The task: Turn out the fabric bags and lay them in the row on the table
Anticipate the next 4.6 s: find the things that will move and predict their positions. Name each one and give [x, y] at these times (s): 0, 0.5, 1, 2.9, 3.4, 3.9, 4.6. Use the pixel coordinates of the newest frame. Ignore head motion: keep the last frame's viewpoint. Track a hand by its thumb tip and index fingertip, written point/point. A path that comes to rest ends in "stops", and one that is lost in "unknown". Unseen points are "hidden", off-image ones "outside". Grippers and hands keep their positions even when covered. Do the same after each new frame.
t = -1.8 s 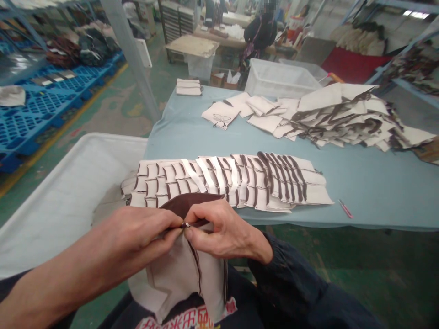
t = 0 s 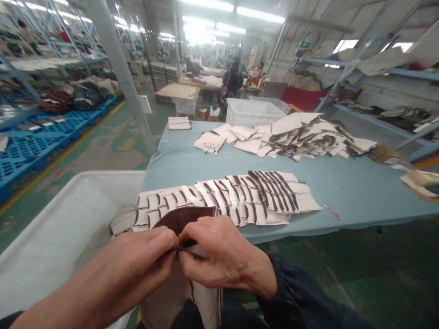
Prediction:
beige fabric bag with brown lining: [182, 279] [182, 277] [181, 285] [172, 245] [169, 258] [171, 255] [178, 259]
left hand: [165, 251]/[167, 269] [128, 264]/[179, 261] [146, 260]/[186, 255] unknown
right hand: [179, 255]/[176, 248] [168, 266]/[175, 264] [174, 260]/[181, 253] [178, 246]/[190, 234] [156, 248]/[163, 246] [175, 235]/[180, 236] [178, 235]/[180, 230]

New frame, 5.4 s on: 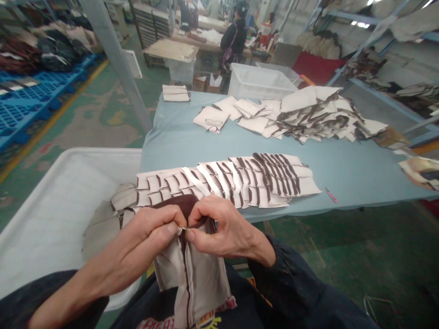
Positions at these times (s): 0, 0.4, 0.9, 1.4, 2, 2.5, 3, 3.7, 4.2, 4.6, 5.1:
beige fabric bag with brown lining: [190, 262] [185, 264] [186, 256] [189, 248] [200, 256] [202, 273] [197, 276] [201, 271] [193, 259] [189, 245] [194, 254]
left hand: [178, 222]/[172, 246] [178, 238]/[166, 258] [179, 233]/[175, 251] [176, 217]/[170, 234] [169, 227]/[184, 243] [176, 242]/[191, 246] unknown
right hand: [183, 234]/[194, 234] [178, 241]/[183, 237] [185, 222]/[191, 235] [187, 220]/[183, 218] [192, 239]/[195, 234] [195, 249]/[196, 243] [199, 247]/[198, 248] [198, 243]/[197, 249] [197, 239]/[212, 223] [199, 252]/[219, 230] [173, 260]/[195, 219]

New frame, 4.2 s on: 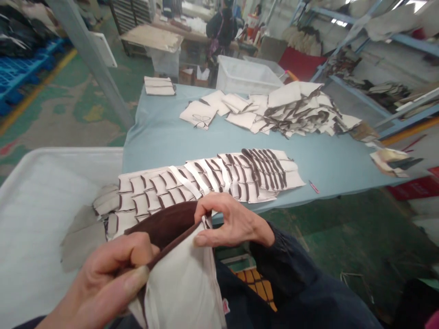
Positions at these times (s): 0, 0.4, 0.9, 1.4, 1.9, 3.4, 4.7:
beige fabric bag with brown lining: [177, 270] [168, 259] [176, 266] [180, 270] [178, 277] [186, 273] [189, 279]
right hand: [180, 247]/[197, 227] [178, 267]/[203, 237] [149, 279]/[177, 227] [157, 262]/[179, 230] [168, 261]/[175, 240] [187, 252]/[197, 256] [183, 256]/[198, 258]

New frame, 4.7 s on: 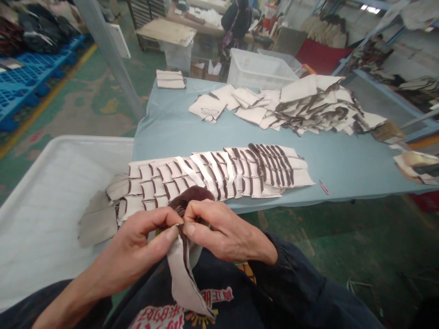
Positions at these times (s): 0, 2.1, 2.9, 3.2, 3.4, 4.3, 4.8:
beige fabric bag with brown lining: [185, 251] [199, 235] [199, 234] [201, 230] [201, 224] [203, 232] [207, 231]
left hand: [178, 225]/[177, 242] [177, 227]/[194, 225] [184, 227]/[198, 231] [188, 228]/[181, 246] [192, 227]/[187, 248] [199, 218]/[197, 237] [197, 208]/[198, 232]
right hand: [181, 230]/[195, 233] [194, 222]/[198, 220] [200, 224]/[199, 231] [202, 232]/[203, 237] [198, 228]/[206, 236] [195, 226]/[210, 224] [206, 198]/[218, 211]

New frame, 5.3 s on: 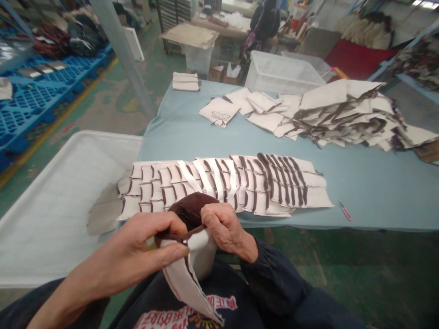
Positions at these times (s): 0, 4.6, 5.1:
right hand: [200, 215]/[214, 229] [181, 169]/[185, 167] [169, 166]/[173, 171]

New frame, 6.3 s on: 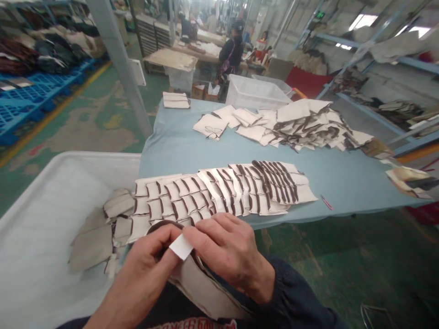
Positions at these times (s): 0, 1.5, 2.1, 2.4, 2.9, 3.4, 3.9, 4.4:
beige fabric bag with brown lining: [192, 279] [186, 268] [190, 273] [192, 281] [183, 275] [182, 262] [190, 261] [186, 273]
small white paper strip: [182, 246] [191, 250] [187, 258] [190, 265] [186, 250] [189, 245] [196, 228] [196, 241]
left hand: [186, 238]/[184, 257] [184, 239]/[179, 258] [185, 249]/[184, 265] [186, 256]/[184, 274] [180, 253]/[183, 269] [184, 245]/[187, 260] [190, 239]/[189, 253] [190, 238]/[183, 248]
right hand: [188, 237]/[184, 235] [175, 250]/[189, 245] [187, 254]/[174, 253] [195, 257]/[176, 260] [178, 264]/[175, 254] [191, 252]/[179, 247] [198, 227]/[193, 233] [185, 228]/[194, 239]

